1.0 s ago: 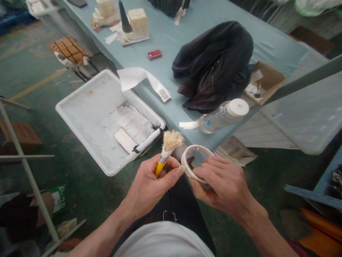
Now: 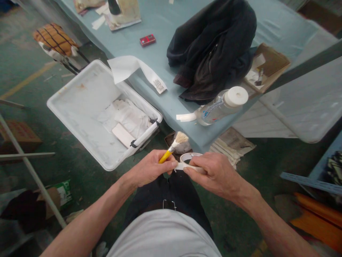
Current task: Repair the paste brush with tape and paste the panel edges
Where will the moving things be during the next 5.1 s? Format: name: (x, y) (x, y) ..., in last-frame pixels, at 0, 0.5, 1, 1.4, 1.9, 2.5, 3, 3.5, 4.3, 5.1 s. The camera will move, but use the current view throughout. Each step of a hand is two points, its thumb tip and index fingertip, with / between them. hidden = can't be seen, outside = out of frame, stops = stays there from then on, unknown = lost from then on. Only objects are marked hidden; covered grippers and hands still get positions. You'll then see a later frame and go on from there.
yellow-handled paste brush: (172, 148) (171, 147) (166, 145) (166, 148) (172, 150) (171, 149) (179, 156) (180, 157) (180, 159) (173, 152)
white tape roll: (192, 162) (192, 165) (191, 166) (190, 166) (192, 170) (194, 172) (194, 170) (191, 171) (192, 175) (193, 172)
left hand: (182, 164)/(172, 172) (182, 164)/(171, 171) (180, 164)/(173, 170) (180, 163)/(174, 173) (185, 173)/(178, 173) (178, 169)/(180, 167) (183, 174)/(180, 177) (177, 175)/(176, 178) (177, 178)/(176, 182) (185, 167)/(175, 179)
right hand: (186, 166)/(196, 175) (186, 168)/(197, 177) (184, 165)/(190, 172) (184, 167)/(192, 176) (186, 170)/(179, 161) (185, 171)/(187, 178) (184, 169)/(188, 176) (183, 170)/(185, 178) (183, 174)/(185, 179) (185, 169)/(186, 173)

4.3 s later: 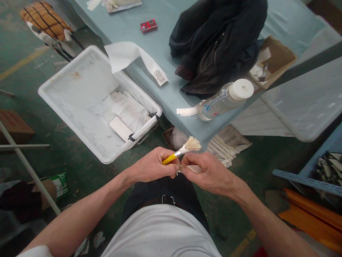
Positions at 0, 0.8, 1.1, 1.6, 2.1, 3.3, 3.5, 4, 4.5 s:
yellow-handled paste brush: (180, 152) (174, 145) (175, 147) (173, 147) (157, 150) (175, 149) (177, 145) (190, 140) (185, 138)
white tape roll: (192, 168) (193, 166) (193, 169) (191, 168) (209, 171) (227, 175) (228, 171) (229, 163) (227, 159)
left hand: (176, 171)/(175, 175) (186, 160)/(174, 172) (185, 171)/(178, 172) (187, 171)/(177, 169) (169, 164)/(163, 166) (189, 154)/(176, 169) (192, 147)/(181, 165) (205, 151)/(197, 156) (199, 142)/(192, 154)
right hand: (183, 167)/(184, 173) (186, 162)/(186, 167) (184, 168)/(186, 171) (184, 167)/(184, 172) (204, 168)/(203, 171) (227, 171)/(225, 175) (228, 167)/(225, 172) (228, 159)/(225, 164) (226, 155)/(224, 160)

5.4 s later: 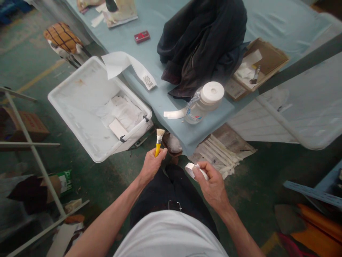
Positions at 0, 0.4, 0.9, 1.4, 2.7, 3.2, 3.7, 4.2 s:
yellow-handled paste brush: (159, 142) (153, 140) (159, 137) hidden (153, 139) (159, 140) (154, 141) (150, 142)
white tape roll: (196, 171) (195, 170) (197, 167) (198, 165) (174, 157) (170, 166) (162, 170) (160, 163)
left hand: (168, 148)/(163, 157) (161, 140)/(160, 156) (169, 143)/(167, 148) unknown
right hand: (193, 167)/(194, 172) (192, 166)/(193, 171) (193, 162)/(194, 167) (196, 160)/(196, 165) (177, 154)/(175, 158) (172, 153)/(171, 159) (166, 154)/(163, 158) (160, 154)/(159, 156)

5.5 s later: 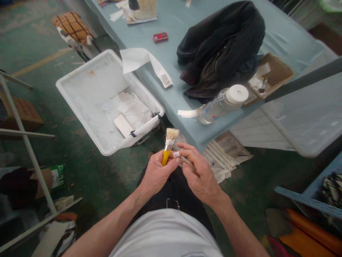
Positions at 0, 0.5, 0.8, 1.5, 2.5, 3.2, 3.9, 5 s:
white tape roll: (183, 160) (179, 162) (179, 158) (178, 158) (189, 151) (192, 148) (190, 148) (187, 149)
left hand: (183, 158)/(176, 161) (184, 161)/(173, 166) (182, 159)/(174, 163) (180, 150)/(173, 161) (176, 147)/(175, 161) (174, 146)/(174, 154) (175, 141)/(173, 154) (174, 139)/(171, 153)
right hand: (184, 162)/(175, 156) (179, 168)/(172, 155) (179, 164)/(176, 145) (179, 155)/(176, 157) (184, 147)/(186, 156) (183, 143)/(186, 151) (180, 141)/(185, 151) (175, 141)/(181, 150)

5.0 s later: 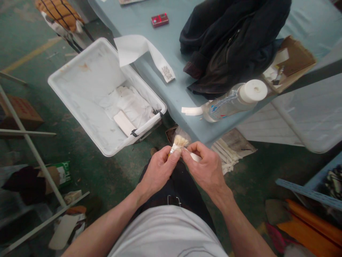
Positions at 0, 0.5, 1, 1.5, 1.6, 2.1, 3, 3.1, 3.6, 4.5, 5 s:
yellow-handled paste brush: (175, 149) (174, 149) (175, 148) (176, 146) (176, 146) (176, 147) (173, 152) (172, 152) (170, 153) (172, 147) (185, 142)
white tape roll: (195, 157) (194, 158) (193, 158) (193, 156) (193, 156) (190, 157) (188, 156) (187, 156) (186, 154) (172, 136) (179, 131)
left hand: (181, 148)/(177, 161) (179, 148)/(176, 162) (179, 147)/(174, 162) (177, 145)/(173, 162) (178, 145)/(173, 162) (177, 145)/(171, 166) (171, 143)/(168, 168) (171, 143)/(170, 167) (169, 142)/(173, 160) (168, 138)/(180, 152) (181, 136)/(196, 147)
right hand: (182, 148)/(187, 157) (180, 151)/(185, 158) (180, 150)/(184, 158) (180, 149)/(184, 157) (179, 149)/(184, 157) (177, 151)/(182, 158) (175, 151)/(177, 154) (176, 151)/(178, 154) (176, 151)/(178, 149) (189, 156)/(191, 163) (184, 147)/(177, 157)

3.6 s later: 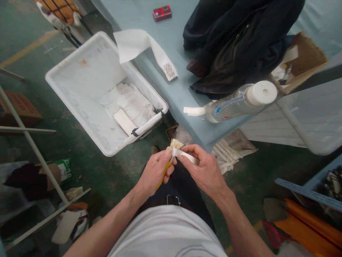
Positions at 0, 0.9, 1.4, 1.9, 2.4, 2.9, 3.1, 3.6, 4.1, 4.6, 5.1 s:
yellow-handled paste brush: (172, 157) (175, 151) (188, 147) (193, 146) (201, 156) (192, 169) (187, 165) (180, 168) (185, 163) (187, 158) (184, 156)
white tape roll: (189, 158) (175, 140) (182, 135) (182, 139) (200, 148) (176, 175) (170, 179) (158, 184) (166, 179) (166, 174) (166, 172)
left hand: (171, 146)/(175, 164) (171, 142)/(183, 156) (185, 142)/(199, 151) (196, 151)/(206, 160) (179, 162)/(173, 160) (187, 184)/(194, 168) (185, 185)/(189, 164) (176, 179)/(179, 168) (184, 170)/(186, 166) (182, 171)/(191, 157) (180, 168)/(187, 155)
right hand: (179, 155)/(180, 153) (193, 161)/(195, 168) (188, 153)/(180, 162) (195, 148)/(197, 169) (204, 158)/(208, 175) (190, 169)/(204, 192) (186, 170)/(190, 180) (180, 175)/(177, 161) (186, 170)/(183, 157) (188, 165)/(185, 153) (186, 162)/(182, 151)

